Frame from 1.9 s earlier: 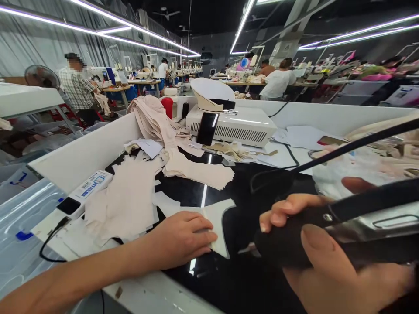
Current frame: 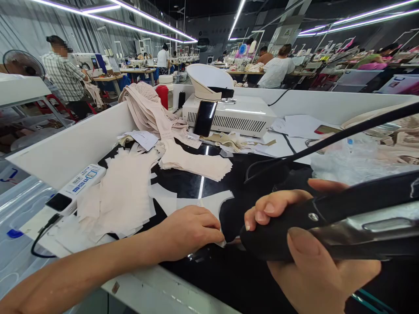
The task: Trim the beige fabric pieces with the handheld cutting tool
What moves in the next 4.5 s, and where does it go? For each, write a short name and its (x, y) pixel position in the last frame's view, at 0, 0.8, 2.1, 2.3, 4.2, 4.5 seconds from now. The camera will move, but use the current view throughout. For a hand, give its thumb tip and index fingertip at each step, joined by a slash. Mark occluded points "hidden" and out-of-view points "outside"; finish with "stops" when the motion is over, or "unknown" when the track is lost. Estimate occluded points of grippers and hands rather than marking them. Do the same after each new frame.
pale beige fabric piece: (199, 208) (197, 208) (196, 208) (196, 209) (205, 231) (203, 257)
black handheld cutting tool: (344, 222) (338, 224) (327, 218) (329, 218) (370, 257) outside
left hand: (214, 235)/(218, 242) (210, 235)/(216, 240) (213, 236)/(211, 239) (215, 237)/(214, 241) (205, 285)/(215, 275) (219, 263)/(224, 250)
right hand: (284, 212)/(308, 184) (281, 211)/(305, 183) (280, 207)/(308, 176) (279, 207)/(304, 177) (285, 239)/(295, 208) (322, 175)/(355, 167)

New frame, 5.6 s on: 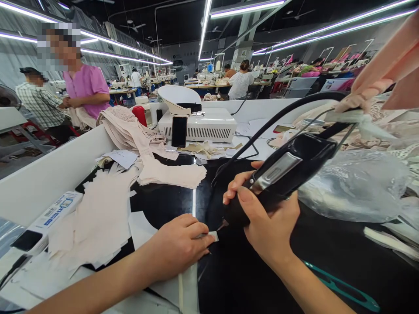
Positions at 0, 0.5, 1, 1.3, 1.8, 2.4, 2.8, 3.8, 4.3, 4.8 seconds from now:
black handheld cutting tool: (278, 179) (279, 180) (285, 186) (289, 181) (294, 187) (293, 188) (286, 190) (276, 187) (273, 198) (280, 200)
left hand: (210, 249)/(214, 240) (209, 247)/(214, 239) (209, 246)/(213, 239) (208, 246)/(214, 240) (200, 248)/(198, 246) (196, 245)/(200, 248) (195, 247)/(203, 248) (197, 247)/(203, 250) (193, 245)/(204, 249) (192, 246)/(202, 249)
right hand: (230, 180)/(252, 168) (228, 181)/(250, 168) (233, 189)/(252, 175) (234, 182)/(255, 171) (236, 189)/(258, 177) (236, 190)/(259, 178) (232, 189)/(254, 178) (232, 186)/(250, 172) (228, 198)/(248, 180) (234, 198)/(254, 179)

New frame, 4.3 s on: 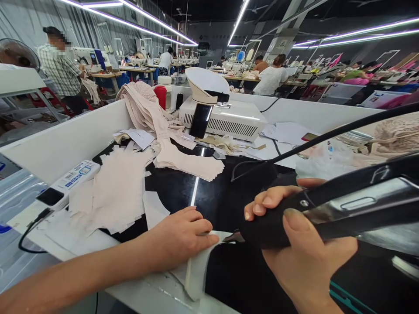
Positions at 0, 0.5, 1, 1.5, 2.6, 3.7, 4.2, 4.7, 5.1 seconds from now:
pale beige fabric piece: (194, 258) (195, 258) (192, 251) (187, 240) (185, 235) (185, 236) (185, 236) (185, 237) (185, 229)
black handheld cutting tool: (340, 208) (348, 212) (353, 234) (361, 255) (322, 216) (295, 187) (294, 203) (282, 191) (276, 185)
left hand: (202, 233)/(212, 239) (200, 234)/(210, 239) (181, 239)/(199, 242) (188, 234)/(194, 240) (222, 300)/(212, 247) (210, 300)/(213, 253) (199, 286)/(203, 249) (198, 291)/(202, 251) (195, 261)/(199, 241)
right hand: (275, 198)/(299, 182) (283, 198)/(306, 182) (276, 209)/(314, 196) (272, 221)/(320, 212) (262, 197)/(294, 185) (232, 181)/(256, 174) (234, 196)/(255, 182) (221, 188)/(251, 176) (221, 179)/(245, 172)

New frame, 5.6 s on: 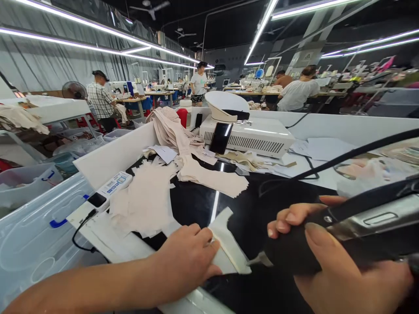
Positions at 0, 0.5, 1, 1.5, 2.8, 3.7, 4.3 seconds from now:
pale beige fabric piece: (216, 249) (216, 248) (208, 240) (207, 239) (209, 249) (216, 264) (216, 265)
black handheld cutting tool: (345, 222) (407, 247) (388, 247) (368, 244) (341, 237) (332, 249) (333, 250)
left hand: (217, 273)/(210, 252) (218, 256)/(215, 257) (237, 274)/(242, 285) (237, 274)/(239, 267) (241, 295)/(246, 279) (244, 309)/(238, 278) (236, 309)/(235, 276)

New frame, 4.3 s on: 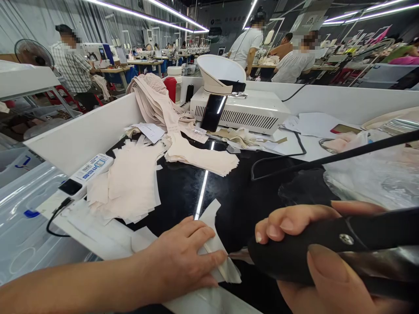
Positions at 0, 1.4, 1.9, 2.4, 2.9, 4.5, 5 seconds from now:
pale beige fabric piece: (204, 244) (206, 267) (205, 266) (207, 266) (213, 276) hidden (213, 207)
black handheld cutting tool: (360, 253) (349, 235) (345, 244) (342, 240) (345, 226) (341, 167) (341, 167)
left hand: (222, 283)/(222, 254) (219, 247)/(216, 244) (207, 254)/(211, 243) (209, 271)/(212, 251) (215, 283)/(217, 258) (234, 243)/(229, 241) (201, 171)/(190, 176)
right hand: (293, 225)/(329, 206) (273, 215)/(306, 200) (279, 223)/(309, 200) (277, 220)/(312, 198) (261, 215)/(313, 197) unknown

